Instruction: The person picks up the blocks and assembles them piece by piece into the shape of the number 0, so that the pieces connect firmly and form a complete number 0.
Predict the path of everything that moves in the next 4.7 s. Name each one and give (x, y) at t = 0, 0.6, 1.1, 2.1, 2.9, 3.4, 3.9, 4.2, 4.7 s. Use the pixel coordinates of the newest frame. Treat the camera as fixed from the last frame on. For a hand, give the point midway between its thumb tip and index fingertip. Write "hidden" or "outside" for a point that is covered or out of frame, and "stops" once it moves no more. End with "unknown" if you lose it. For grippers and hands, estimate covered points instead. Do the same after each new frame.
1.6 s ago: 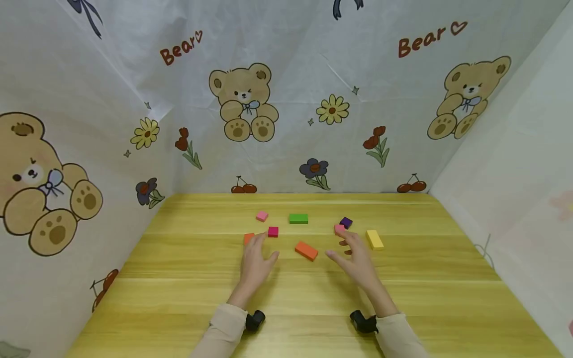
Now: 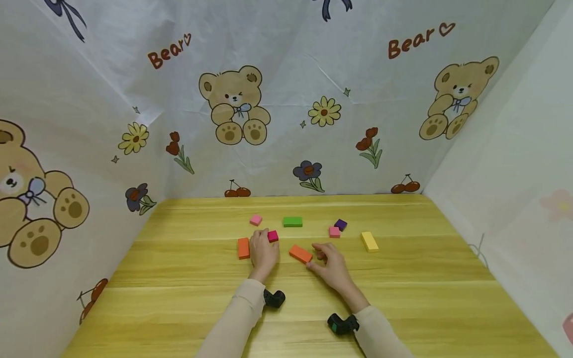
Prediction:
magenta square block: (273, 236) (276, 240) (276, 242) (270, 266) (267, 284) (268, 291) (271, 297) stops
orange rectangular block: (301, 255) (300, 253) (301, 253) (301, 265) (299, 299) (298, 307) stops
left hand: (276, 237) (278, 241) (279, 244) (273, 271) (270, 289) (271, 296) (274, 302) (276, 304) (278, 307)
right hand: (313, 256) (312, 259) (313, 259) (314, 270) (312, 302) (309, 310) stops

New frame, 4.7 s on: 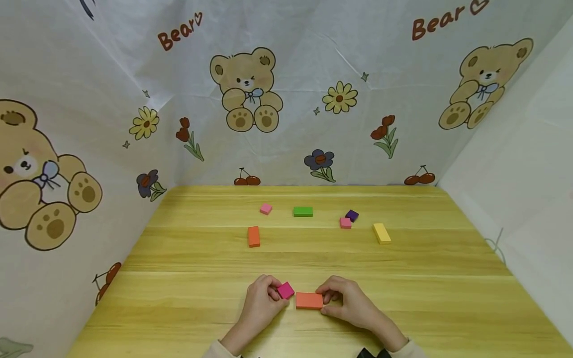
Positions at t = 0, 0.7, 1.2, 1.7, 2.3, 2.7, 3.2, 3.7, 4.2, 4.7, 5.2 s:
pink square block: (345, 223) (345, 223) (345, 223) (345, 223) (345, 223) (342, 222) (341, 222) (342, 223) (342, 227) (342, 242) (341, 259)
right hand: (321, 305) (321, 305) (326, 302) (341, 261) (354, 228) (350, 225) (349, 224) (350, 226) (350, 231) (351, 245) (350, 264)

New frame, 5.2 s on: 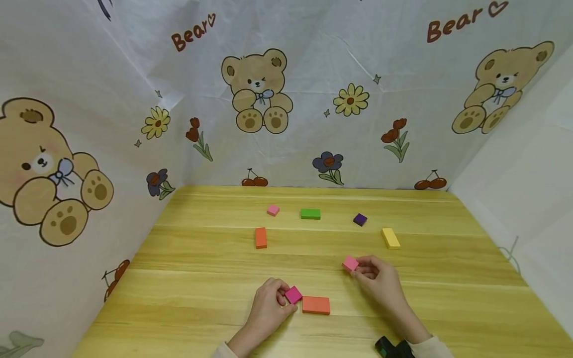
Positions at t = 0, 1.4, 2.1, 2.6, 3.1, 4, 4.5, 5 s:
pink square block: (350, 264) (340, 296) stops
right hand: (358, 268) (347, 303) (345, 303) (344, 303) (344, 304) (372, 273) (404, 230) (396, 238)

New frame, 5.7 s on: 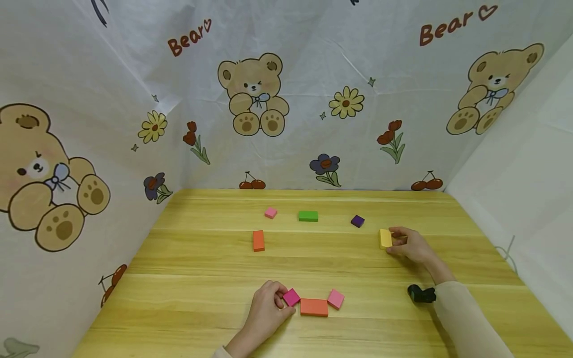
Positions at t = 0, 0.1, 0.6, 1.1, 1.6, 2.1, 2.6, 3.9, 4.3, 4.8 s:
yellow rectangular block: (386, 238) (386, 239) (386, 237) (379, 240) (355, 254) (342, 266) (337, 272) stops
right hand: (394, 241) (393, 241) (393, 240) (385, 241) (362, 255) (348, 268) (344, 275) (344, 278) (345, 273) (343, 284)

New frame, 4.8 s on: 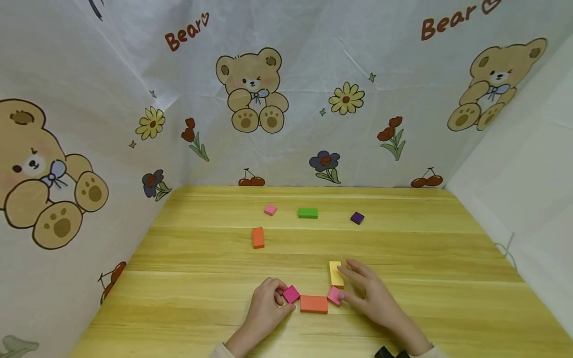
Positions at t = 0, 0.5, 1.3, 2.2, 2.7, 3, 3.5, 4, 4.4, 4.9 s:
left hand: (295, 301) (295, 302) (295, 302) (263, 257) (254, 234) stops

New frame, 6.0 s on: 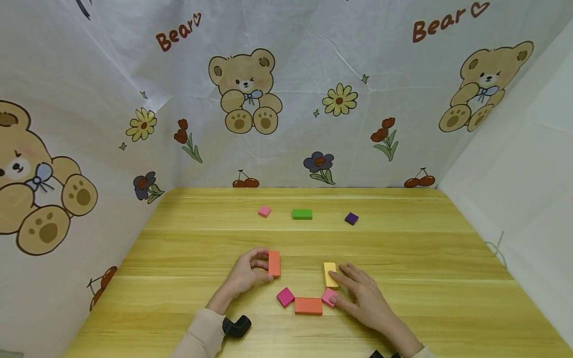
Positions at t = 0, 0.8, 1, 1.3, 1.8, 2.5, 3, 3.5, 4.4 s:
orange rectangular block: (274, 264) (281, 272) stops
left hand: (275, 265) (282, 273) (282, 274) (283, 275) (282, 276) (282, 276) (282, 276) (281, 276) (286, 282)

